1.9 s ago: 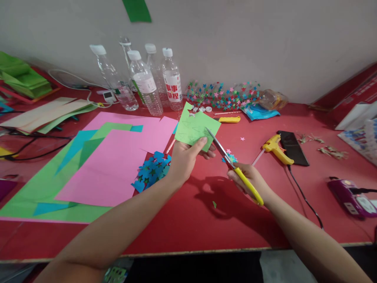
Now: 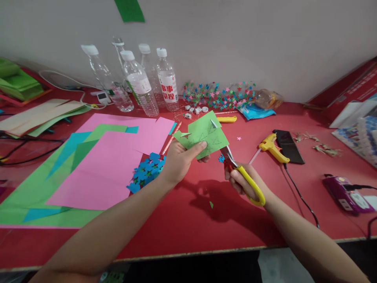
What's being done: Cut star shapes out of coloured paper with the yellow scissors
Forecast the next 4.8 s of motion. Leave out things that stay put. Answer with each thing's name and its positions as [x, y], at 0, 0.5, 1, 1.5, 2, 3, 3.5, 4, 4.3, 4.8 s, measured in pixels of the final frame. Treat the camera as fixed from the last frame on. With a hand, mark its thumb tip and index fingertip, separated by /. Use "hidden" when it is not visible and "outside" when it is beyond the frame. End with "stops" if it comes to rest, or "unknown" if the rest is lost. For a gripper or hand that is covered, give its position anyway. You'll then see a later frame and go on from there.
yellow-handled scissors: [237, 167] [240, 168] [240, 168] [237, 170] [236, 171] [233, 165] [230, 170] stops
green paper piece with drawn stars: [204, 136] [204, 135] [202, 137] [204, 138] [205, 138] [198, 125] [187, 121] [190, 118] [192, 119] [193, 121]
left hand: [207, 142]/[207, 149] [203, 142]/[202, 149] [201, 138]/[201, 147] [207, 142]/[208, 146] [208, 142]/[209, 146] [199, 135]/[199, 135] [200, 133]/[199, 139] [196, 134]/[192, 147] stops
right hand: [227, 171]/[230, 180] [234, 175]/[232, 183] [230, 174]/[231, 181] [224, 174]/[226, 185] [223, 175]/[228, 185] [221, 170]/[229, 180] [217, 176]/[228, 182] [222, 178]/[231, 184] stops

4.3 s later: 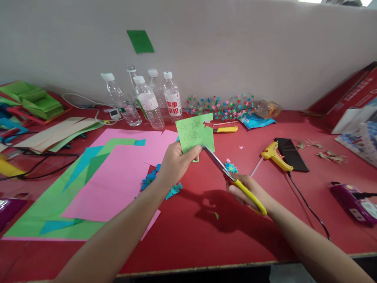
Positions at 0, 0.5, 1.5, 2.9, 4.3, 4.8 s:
green paper piece with drawn stars: [196, 134] [197, 135] [199, 136] [199, 135] [203, 130] [200, 131]
left hand: [200, 147]/[196, 158] [201, 148]/[194, 159] [201, 151]/[194, 159] [203, 147]/[196, 157] [205, 144]/[200, 151] [207, 145]/[203, 152]
right hand: [225, 188]/[237, 193] [224, 186]/[236, 192] [225, 187]/[235, 193] [227, 183]/[236, 191] [230, 181]/[238, 191] [233, 180]/[235, 191]

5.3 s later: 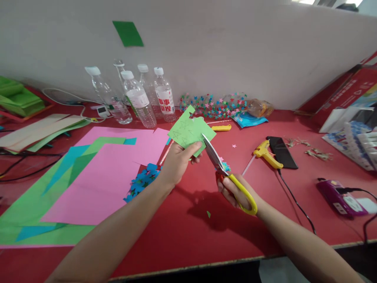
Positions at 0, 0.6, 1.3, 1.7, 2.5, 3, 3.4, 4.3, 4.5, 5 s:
green paper piece with drawn stars: [191, 131] [194, 133] [196, 132] [199, 124] [198, 126] [200, 126] [200, 125] [202, 128] [202, 131] [201, 131]
left hand: [202, 143]/[201, 150] [205, 144]/[203, 154] [204, 144]/[202, 152] [198, 141]/[188, 148] [198, 139]/[197, 140] [199, 138]/[200, 140] [198, 138]/[197, 141] [197, 139]/[193, 143] [195, 139]/[190, 144] [194, 140]/[190, 143]

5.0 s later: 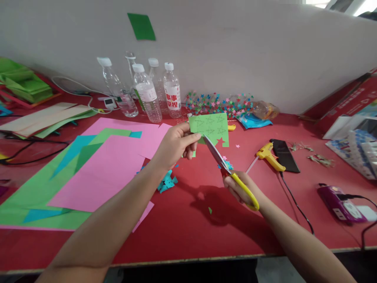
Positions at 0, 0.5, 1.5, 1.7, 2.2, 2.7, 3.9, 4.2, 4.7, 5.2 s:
left hand: [202, 136]/[199, 139] [203, 138]/[202, 139] [203, 139]/[203, 141] [203, 139]/[204, 141] [203, 135]/[198, 139] [208, 138]/[203, 143] [209, 140]/[203, 145] [207, 138]/[202, 144] [204, 133]/[200, 139] [202, 134]/[199, 138]
right hand: [221, 179]/[231, 187] [222, 178]/[228, 188] [221, 179]/[231, 187] [221, 179]/[230, 188] [223, 178]/[228, 189] [224, 177]/[224, 193] [221, 176]/[225, 190] [222, 177]/[228, 192] [220, 176]/[225, 191] [223, 180]/[229, 188]

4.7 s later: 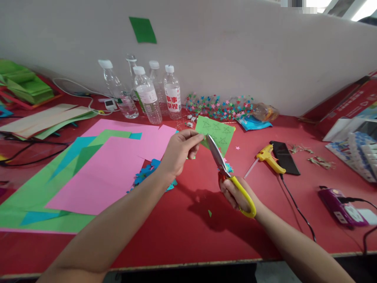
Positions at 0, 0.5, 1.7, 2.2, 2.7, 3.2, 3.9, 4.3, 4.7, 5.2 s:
green paper piece with drawn stars: [216, 134] [214, 136] [214, 142] [214, 141] [214, 140] [216, 140] [218, 138] stops
left hand: [204, 135]/[200, 141] [202, 136]/[199, 140] [202, 140]/[199, 144] [203, 140]/[199, 144] [203, 140]/[200, 143] [203, 138]/[199, 142] [207, 139]/[202, 144] stops

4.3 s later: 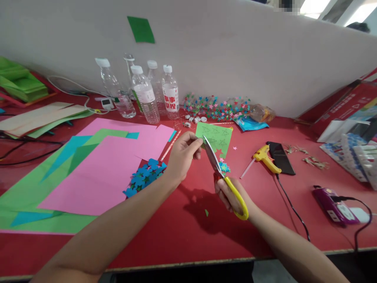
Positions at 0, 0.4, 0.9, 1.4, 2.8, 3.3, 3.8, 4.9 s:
green paper piece with drawn stars: [214, 138] [216, 139] [217, 139] [213, 139] [200, 135] stops
left hand: [204, 140]/[199, 145] [206, 141]/[201, 147] [205, 140]/[201, 146] [207, 140]/[206, 143] [198, 135]/[195, 138] stops
right hand: [215, 177]/[218, 192] [216, 177]/[218, 191] [216, 178]/[221, 191] [215, 178]/[222, 192] [217, 182]/[225, 191] stops

